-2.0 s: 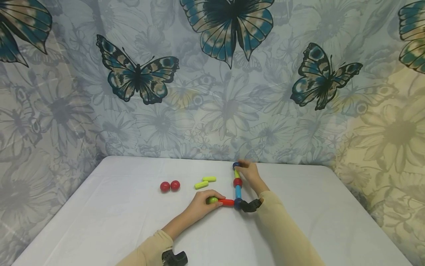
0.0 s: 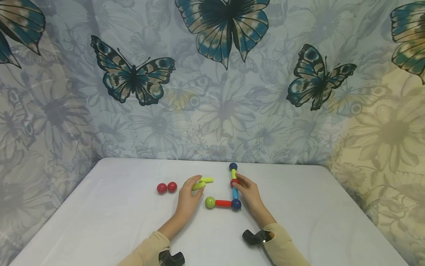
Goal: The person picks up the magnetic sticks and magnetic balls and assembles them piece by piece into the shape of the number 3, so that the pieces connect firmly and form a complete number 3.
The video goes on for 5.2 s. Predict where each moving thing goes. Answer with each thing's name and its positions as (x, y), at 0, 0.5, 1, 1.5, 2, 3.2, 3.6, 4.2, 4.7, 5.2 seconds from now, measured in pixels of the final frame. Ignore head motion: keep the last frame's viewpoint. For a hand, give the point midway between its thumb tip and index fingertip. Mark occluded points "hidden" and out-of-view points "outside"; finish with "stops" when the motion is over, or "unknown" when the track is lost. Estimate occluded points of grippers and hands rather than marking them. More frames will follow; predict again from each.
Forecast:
lime green magnetic stick: (199, 185) (199, 186) (201, 188) (204, 188) (206, 173) (218, 167) (221, 167) stops
left hand: (208, 183) (206, 187) (206, 189) (210, 188) (212, 174) (223, 167) (226, 167) (226, 167) (224, 167) (226, 164)

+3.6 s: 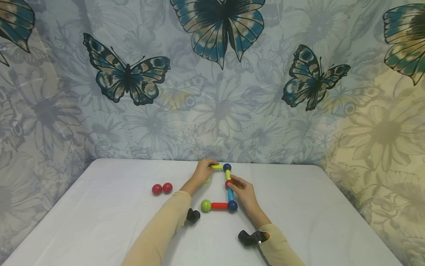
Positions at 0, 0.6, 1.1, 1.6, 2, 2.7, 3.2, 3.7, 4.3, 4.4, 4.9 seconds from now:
left hand: (222, 167) (222, 167) (220, 168) (222, 164) (220, 166) (219, 165) (211, 169) (197, 175) (179, 184) (179, 185) (177, 188)

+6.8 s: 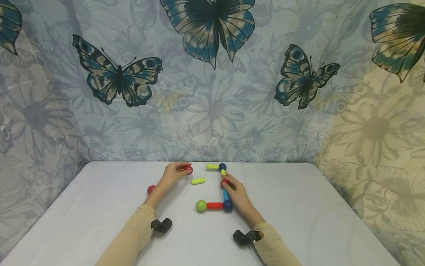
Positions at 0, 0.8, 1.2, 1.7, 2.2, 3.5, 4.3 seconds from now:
red magnetic ball: (189, 170) (196, 168) (199, 167) stops
left hand: (196, 168) (203, 166) (206, 165) (209, 164) (209, 165) (203, 178) (204, 181)

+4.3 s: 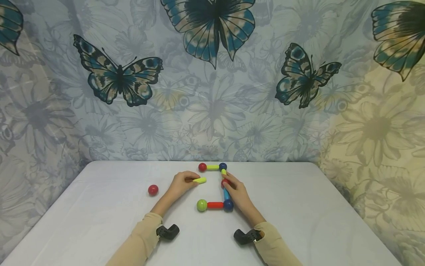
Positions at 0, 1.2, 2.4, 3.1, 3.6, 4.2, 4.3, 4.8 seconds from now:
lime green magnetic stick: (199, 180) (211, 182) (214, 184) stops
red magnetic ball: (153, 190) (153, 190) (153, 190) (153, 190) (153, 190) (157, 189) (159, 188) (171, 184)
left hand: (204, 181) (216, 183) (208, 178) (175, 181) (161, 187) (164, 188) (166, 187) (178, 184)

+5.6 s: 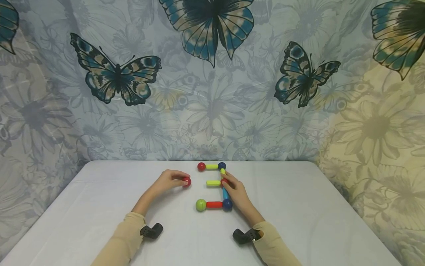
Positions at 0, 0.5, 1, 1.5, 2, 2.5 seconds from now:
red magnetic ball: (187, 181) (193, 180) (199, 182) stops
left hand: (193, 181) (200, 179) (205, 181) stops

